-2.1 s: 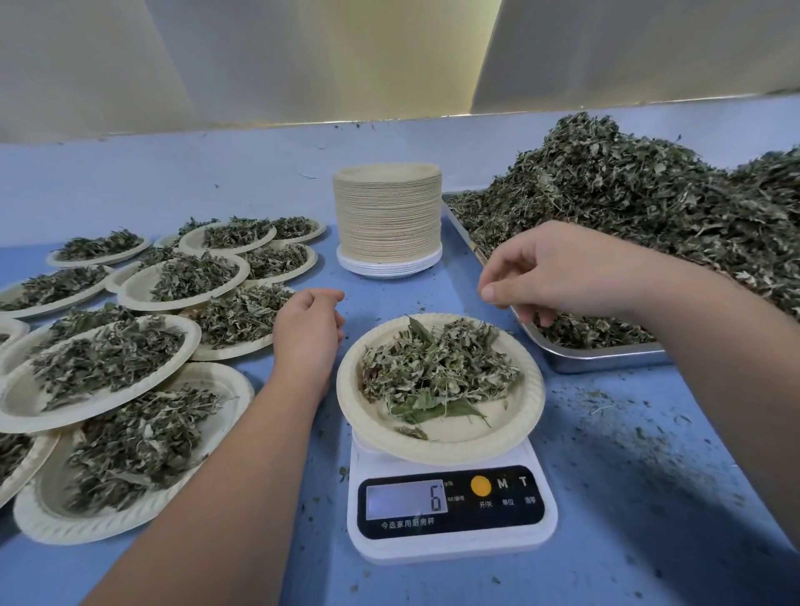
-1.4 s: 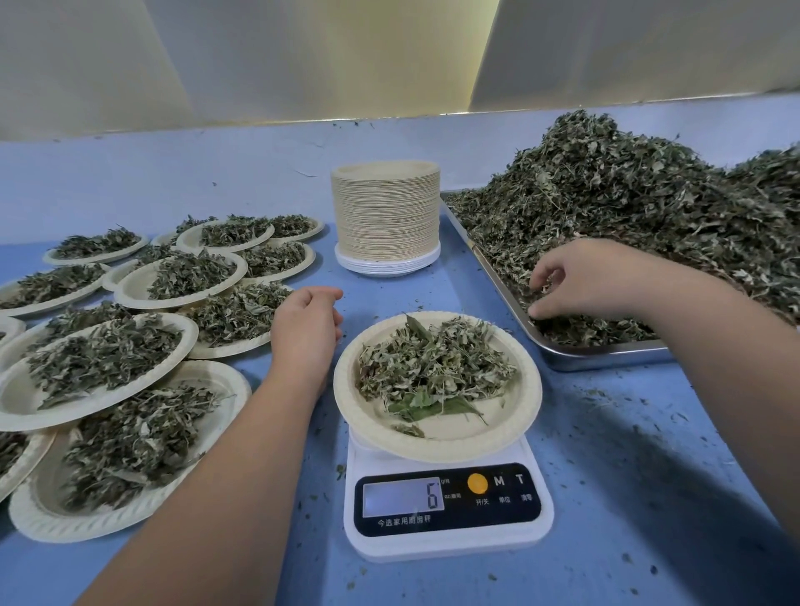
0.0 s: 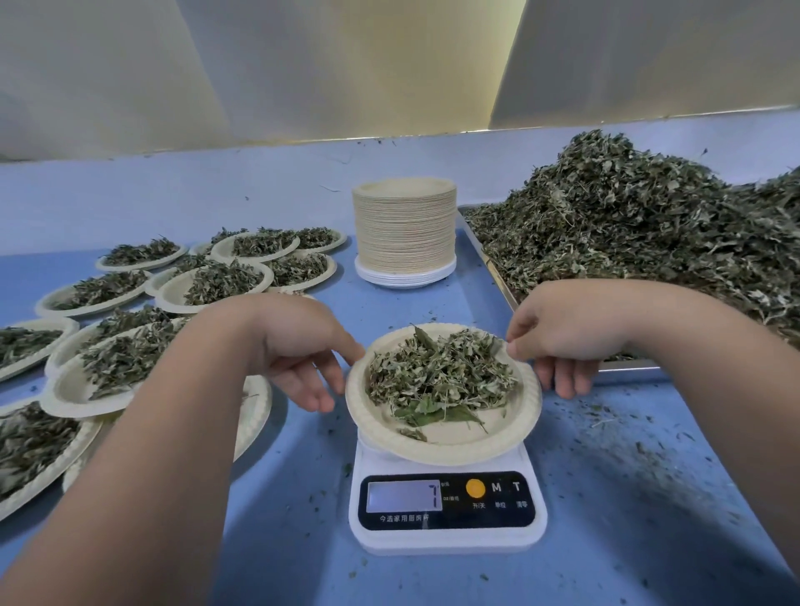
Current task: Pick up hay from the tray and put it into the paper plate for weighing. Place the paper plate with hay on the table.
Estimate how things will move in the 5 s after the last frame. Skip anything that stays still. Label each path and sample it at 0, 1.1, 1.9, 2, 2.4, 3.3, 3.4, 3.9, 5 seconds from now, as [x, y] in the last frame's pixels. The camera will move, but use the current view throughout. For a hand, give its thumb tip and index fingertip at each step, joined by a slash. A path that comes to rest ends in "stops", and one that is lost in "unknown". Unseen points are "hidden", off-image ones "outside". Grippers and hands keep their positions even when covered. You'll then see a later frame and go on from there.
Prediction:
paper plate with hay: [444, 391] [17, 361] outside outside outside [8, 364] stops
paper plate: [404, 189] [404, 189] [404, 189] [404, 189] [404, 189] [404, 189] [404, 189] [396, 188] [400, 204]
left hand: [362, 359]/[352, 379] outside outside outside outside [358, 283]/[367, 285] [357, 289]/[364, 291] [355, 308]/[362, 302] [357, 304]/[365, 300]
right hand: [508, 348]/[516, 366] [113, 308]/[110, 316] [54, 323]/[39, 330] [59, 323]/[45, 329] [83, 320]/[62, 324] [451, 253]/[447, 273] [467, 263]/[464, 282] [397, 176]/[402, 162] [425, 228]/[414, 229]

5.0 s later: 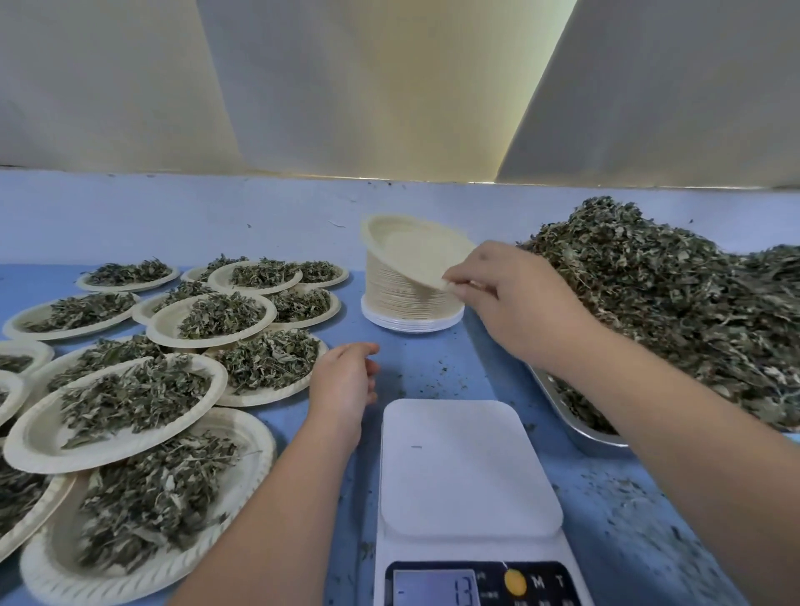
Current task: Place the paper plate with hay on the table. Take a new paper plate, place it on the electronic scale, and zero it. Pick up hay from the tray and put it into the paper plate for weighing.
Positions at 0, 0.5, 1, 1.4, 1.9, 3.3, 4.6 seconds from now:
paper plate: [421, 252] [451, 428] [463, 450] stops
handful of hay: hidden hidden hidden hidden hidden [563, 357] [438, 442]
right hand: [455, 283]/[442, 282] [523, 477]/[484, 469] [562, 387]/[552, 397] [519, 367]/[558, 416] [528, 385]/[571, 428] [538, 262]/[555, 311] [557, 360]/[572, 386]

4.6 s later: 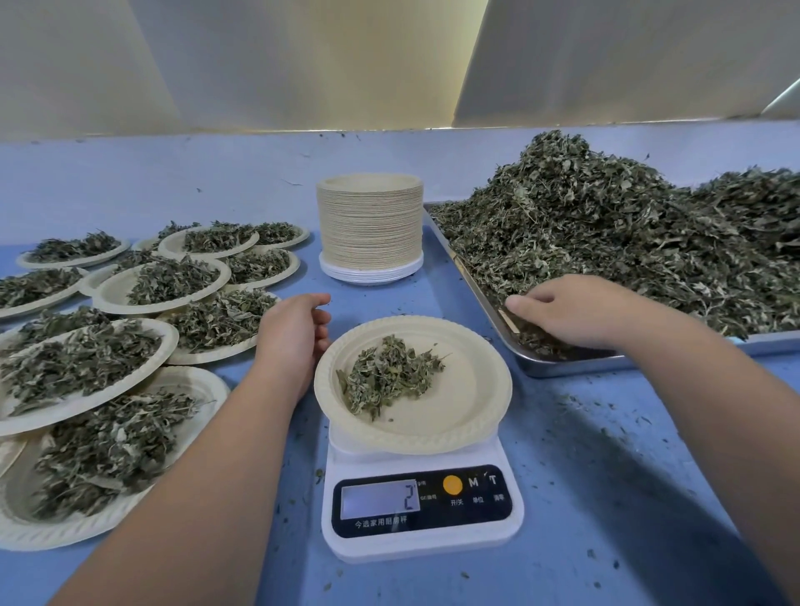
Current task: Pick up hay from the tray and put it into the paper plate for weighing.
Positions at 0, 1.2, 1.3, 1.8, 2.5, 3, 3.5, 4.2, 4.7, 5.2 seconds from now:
handful of hay: hidden hidden [526, 322] [439, 355] [452, 378] stops
handful of hay: hidden hidden hidden hidden hidden hidden hidden [534, 320] [547, 280] [545, 280]
right hand: [502, 292]/[521, 318] [502, 294]/[538, 321] [497, 274]/[534, 303] [409, 273]/[426, 313] [520, 286]/[528, 305] [519, 298]/[532, 325] [558, 274]/[542, 274] [527, 321]/[515, 307] [527, 268]/[544, 268] [526, 274]/[529, 263]

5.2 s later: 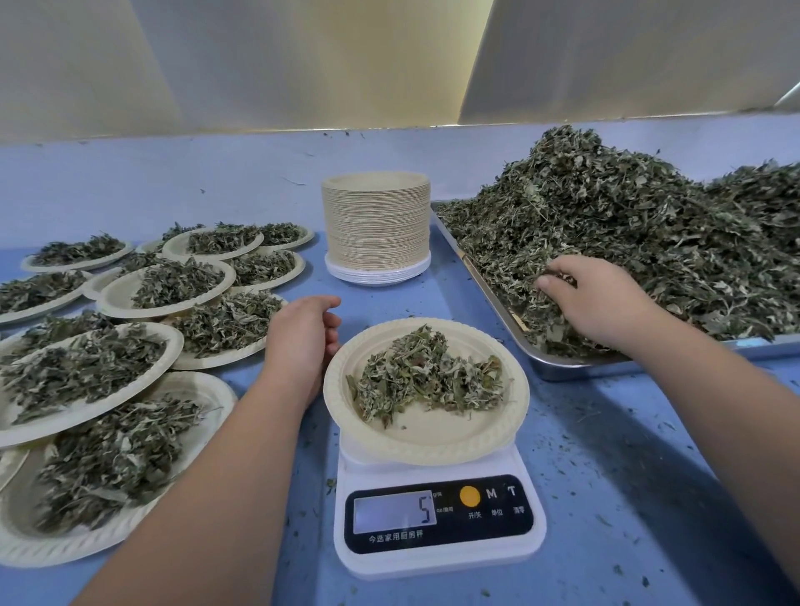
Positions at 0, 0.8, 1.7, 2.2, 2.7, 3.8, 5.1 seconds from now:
handful of hay: [558, 280] [436, 335] [424, 409] stops
pinch of hay: hidden hidden hidden hidden hidden [547, 333] [463, 311]
right hand: [539, 274]/[541, 262] [401, 353]/[400, 354] [528, 300]/[531, 313] [520, 307]/[527, 326] [524, 321]/[528, 320] [538, 350]/[526, 342] [449, 312]/[441, 297]

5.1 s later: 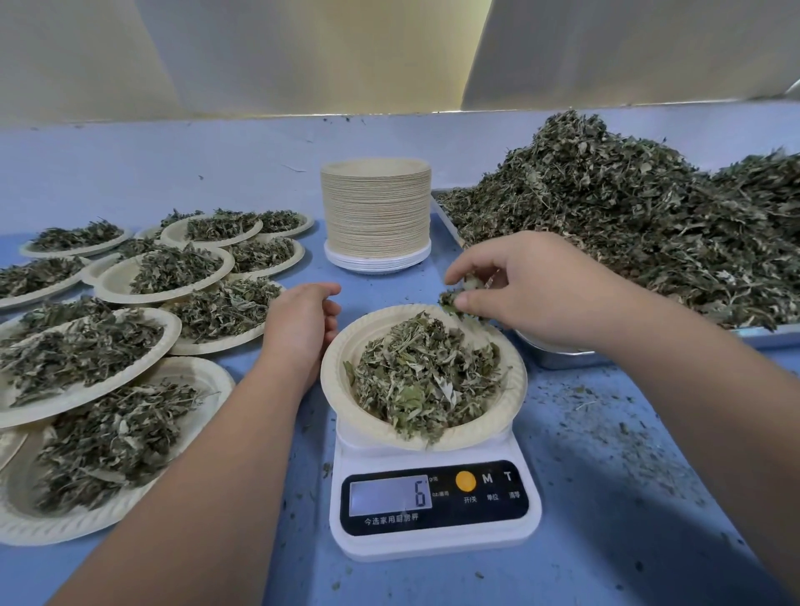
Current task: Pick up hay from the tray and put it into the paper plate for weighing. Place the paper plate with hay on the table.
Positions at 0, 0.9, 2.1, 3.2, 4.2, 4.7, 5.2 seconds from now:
paper plate: [424, 376] [424, 376] [424, 376] [423, 369] outside [2, 283] [17, 290]
pinch of hay: [462, 297] [465, 333] [465, 333] hidden hidden hidden hidden
left hand: [330, 291]/[340, 286] [330, 291]/[341, 286] [331, 293]/[340, 287] [328, 353]/[346, 359] outside outside outside
right hand: [448, 298]/[440, 283] [550, 299]/[562, 319] [552, 348]/[549, 332] [494, 351]/[506, 365] [139, 258]/[133, 257] [158, 242]/[144, 241] [150, 243]/[136, 239]

